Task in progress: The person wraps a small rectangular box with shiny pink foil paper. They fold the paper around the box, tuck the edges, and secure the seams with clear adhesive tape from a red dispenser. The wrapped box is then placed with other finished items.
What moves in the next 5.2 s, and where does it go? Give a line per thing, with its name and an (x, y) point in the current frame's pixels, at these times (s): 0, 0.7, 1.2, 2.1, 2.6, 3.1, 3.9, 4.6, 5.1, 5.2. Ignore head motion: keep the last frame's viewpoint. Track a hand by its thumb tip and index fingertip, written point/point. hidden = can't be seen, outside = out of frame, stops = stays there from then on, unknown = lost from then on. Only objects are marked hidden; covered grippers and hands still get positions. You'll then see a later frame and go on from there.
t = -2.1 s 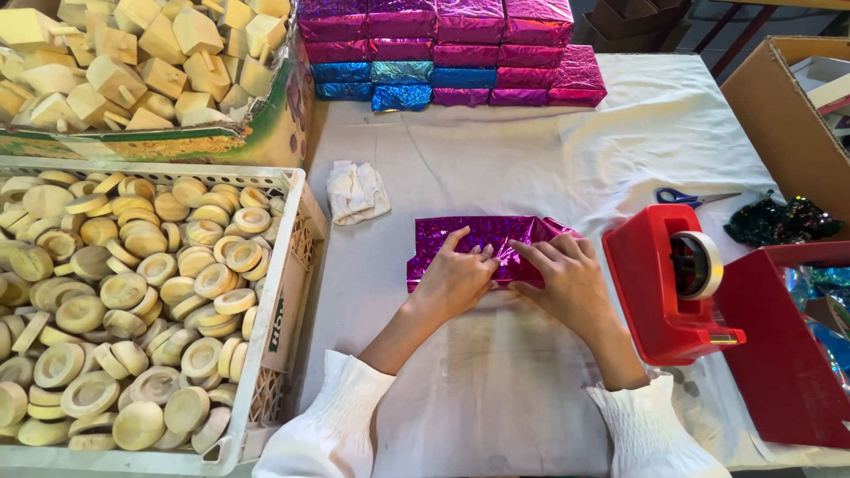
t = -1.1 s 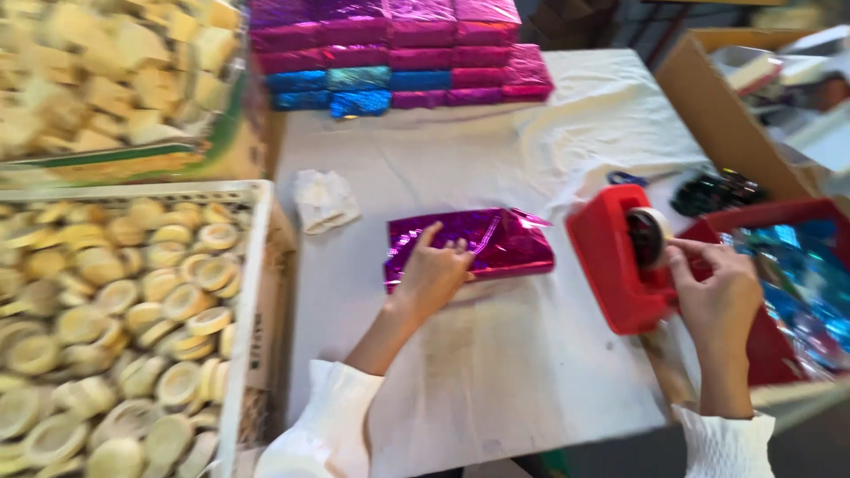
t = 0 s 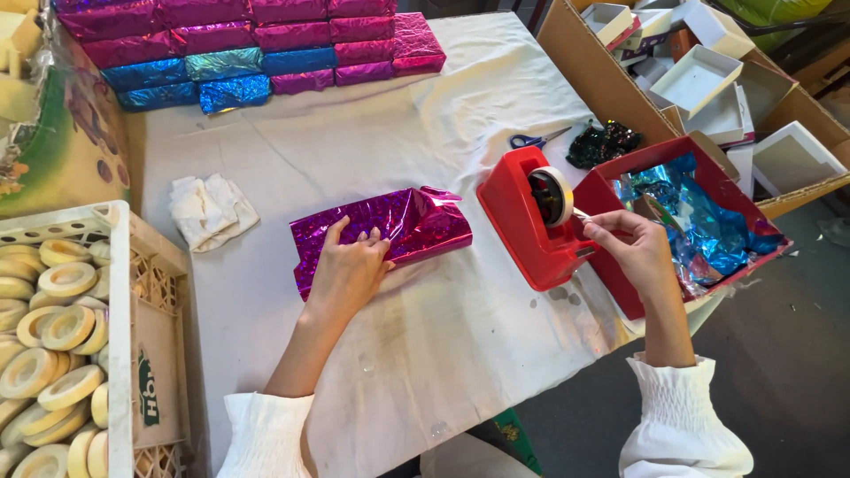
piece of clear tape: (579, 215) (585, 253) (583, 264) (560, 296) (572, 287) (443, 230) (386, 247) (384, 246) (376, 242) (375, 241)
right hand: (591, 228)/(589, 224) (597, 252)/(614, 246) (592, 264)/(607, 267) (577, 311)/(590, 302) (587, 296)/(598, 290) (441, 244)/(452, 203) (395, 247)/(397, 236) (395, 247)/(391, 235) (388, 241)/(386, 228) (386, 241)/(383, 229)

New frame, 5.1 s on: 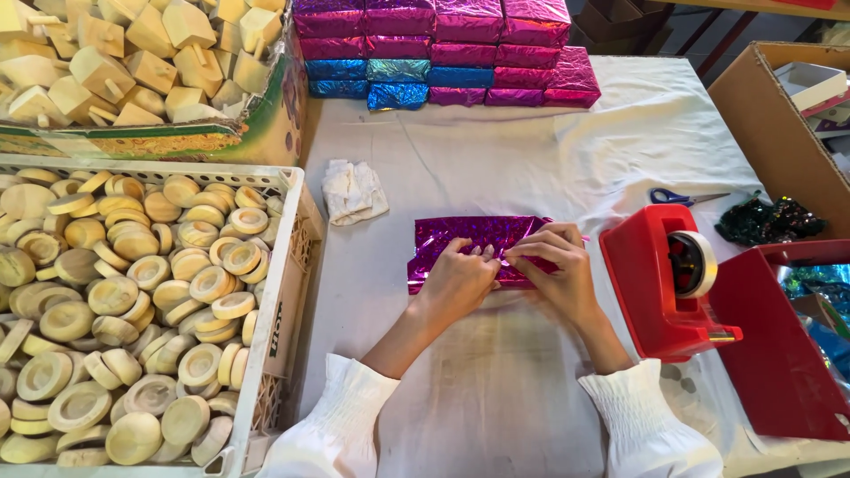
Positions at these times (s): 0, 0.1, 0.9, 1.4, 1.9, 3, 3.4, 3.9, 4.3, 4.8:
right hand: (512, 259)/(515, 248) (511, 259)/(512, 247) (517, 271)/(514, 260) (515, 274)/(514, 264) (509, 279)/(511, 268) (515, 265)/(513, 256) (511, 269)/(510, 264) (511, 266)/(511, 259) (509, 267)/(512, 258) (515, 260)/(522, 249)

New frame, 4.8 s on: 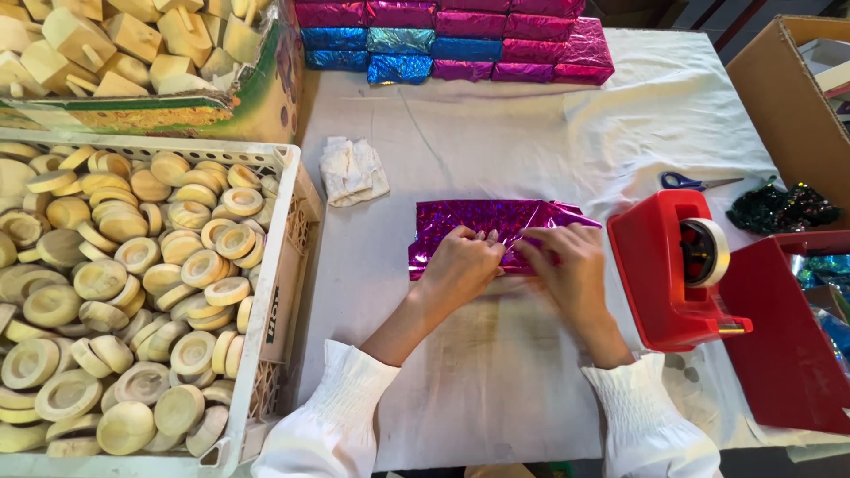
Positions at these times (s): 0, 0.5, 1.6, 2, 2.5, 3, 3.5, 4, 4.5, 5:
box in shiny pink foil: (499, 238) (499, 237) (503, 235) (502, 235) (502, 235) (509, 233) stops
left hand: (502, 272)/(492, 253) (503, 270)/(490, 255) (501, 266)/(493, 246) (502, 268)/(493, 242) (500, 268)/(493, 244) (484, 273)/(496, 214) (495, 282)/(499, 232) (499, 276)/(503, 236) (504, 280)/(507, 249) (499, 281)/(501, 251)
right hand: (518, 248)/(526, 237) (538, 257)/(528, 243) (528, 268)/(516, 246) (535, 258)/(518, 242) (528, 261)/(521, 244) (516, 272)/(512, 247) (532, 268)/(527, 249) (746, 277)/(750, 273) (728, 298)/(740, 301) (742, 307)/(756, 290)

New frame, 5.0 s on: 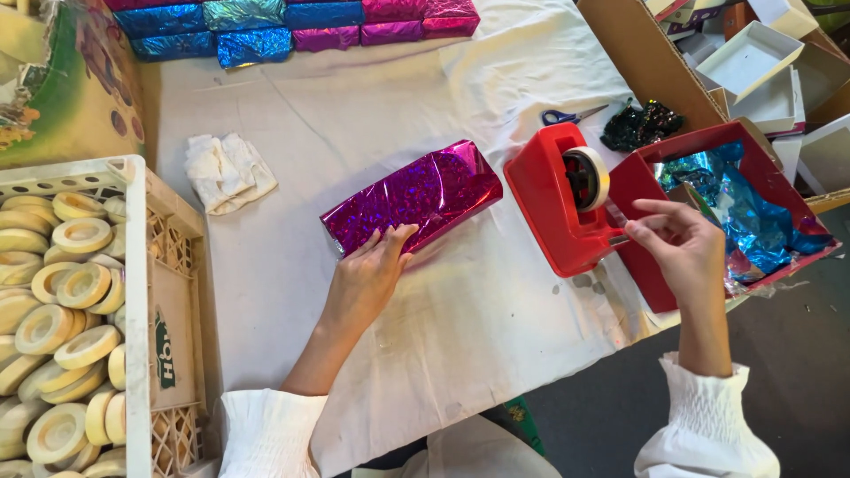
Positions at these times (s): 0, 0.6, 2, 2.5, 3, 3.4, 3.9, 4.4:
piece of clear tape: (615, 215) (621, 249) (418, 230) (417, 230) (423, 216) hidden hidden hidden
left hand: (414, 255)/(408, 224) (412, 256)/(407, 225) (410, 256)/(404, 225) (412, 254)/(408, 221) (413, 252)/(409, 217) (416, 257)/(396, 202) (415, 257)/(380, 197) (413, 259)/(391, 204)
right hand: (630, 227)/(638, 209) (622, 249)/(651, 262) (421, 232)/(433, 226) (420, 232)/(427, 219) (424, 216)/(432, 180) (436, 229)/(418, 220) (434, 233)/(420, 217) (443, 226)/(428, 203)

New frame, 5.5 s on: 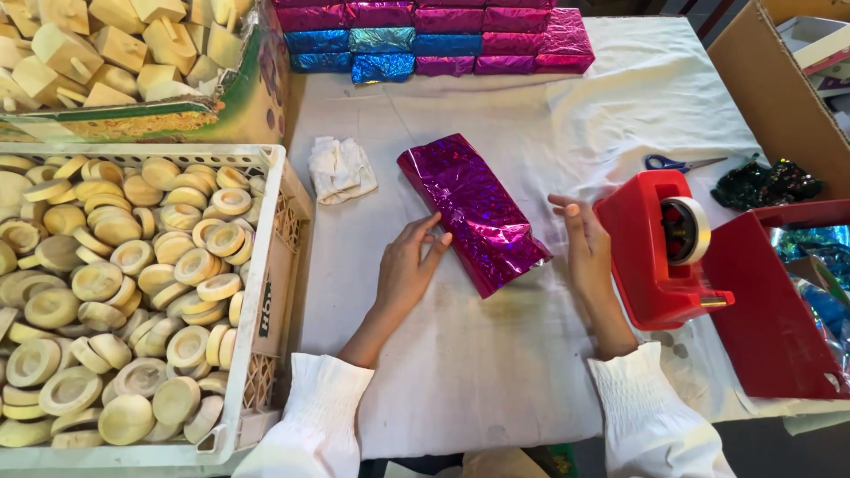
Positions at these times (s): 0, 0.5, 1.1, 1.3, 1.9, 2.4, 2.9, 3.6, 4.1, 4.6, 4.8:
box in shiny pink foil: (473, 214) (473, 220) (473, 222) (476, 221) (494, 173) (480, 206) (482, 202) (492, 205) (480, 205) stops
left hand: (454, 238)/(435, 209) (459, 243)/(440, 205) (429, 253)/(417, 197) (433, 255)/(421, 198) (437, 171)/(438, 154) (435, 182)/(427, 186) (447, 166)/(442, 147) (465, 153)/(458, 142) (443, 190)/(446, 171) (451, 191)/(450, 173) (456, 192)/(454, 176)
right hand: (570, 205)/(549, 206) (503, 248)/(514, 214) (520, 253)/(516, 227) (518, 253)/(516, 224) (555, 164)/(553, 153) (547, 202)/(526, 186) (520, 243)/(508, 185) (524, 233)/(516, 197) (538, 220)/(536, 180) (542, 200)/(526, 186) (528, 200)/(519, 181)

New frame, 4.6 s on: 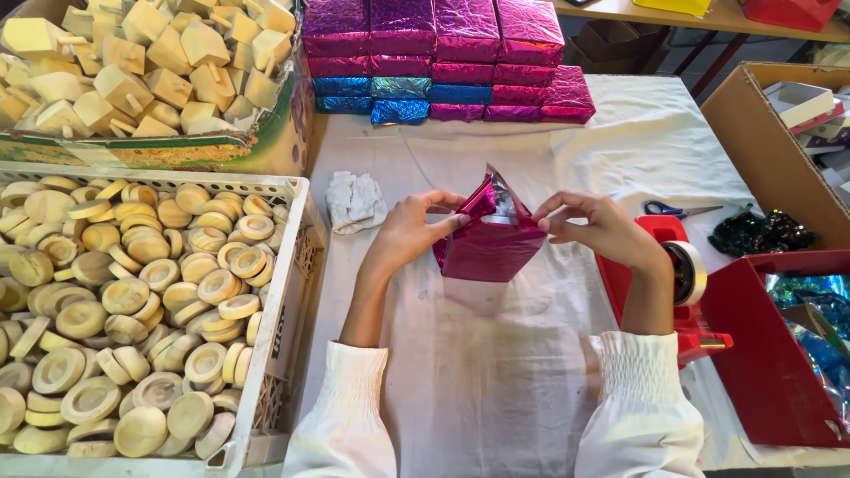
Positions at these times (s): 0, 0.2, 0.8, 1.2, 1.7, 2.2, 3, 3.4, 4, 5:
box in shiny pink foil: (489, 236) (488, 235) (490, 235) (496, 232) (492, 231) (487, 246) (489, 251) (470, 256) (505, 226) (485, 224)
left hand: (466, 219)/(465, 202) (470, 220)/(468, 206) (468, 226)/(467, 211) (464, 196)/(455, 205) (458, 217)/(461, 204) (475, 217)/(474, 187) (489, 254)/(470, 181) (470, 258)/(465, 186) (471, 243)/(454, 180) (456, 200)/(457, 187)
right hand: (551, 231)/(536, 217) (539, 230)/(530, 213) (539, 233)/(527, 200) (541, 220)/(546, 209) (551, 262)/(543, 221) (536, 212)/(535, 190) (536, 247)/(527, 180) (523, 288)/(503, 227) (536, 224)/(560, 180) (532, 223)/(537, 203)

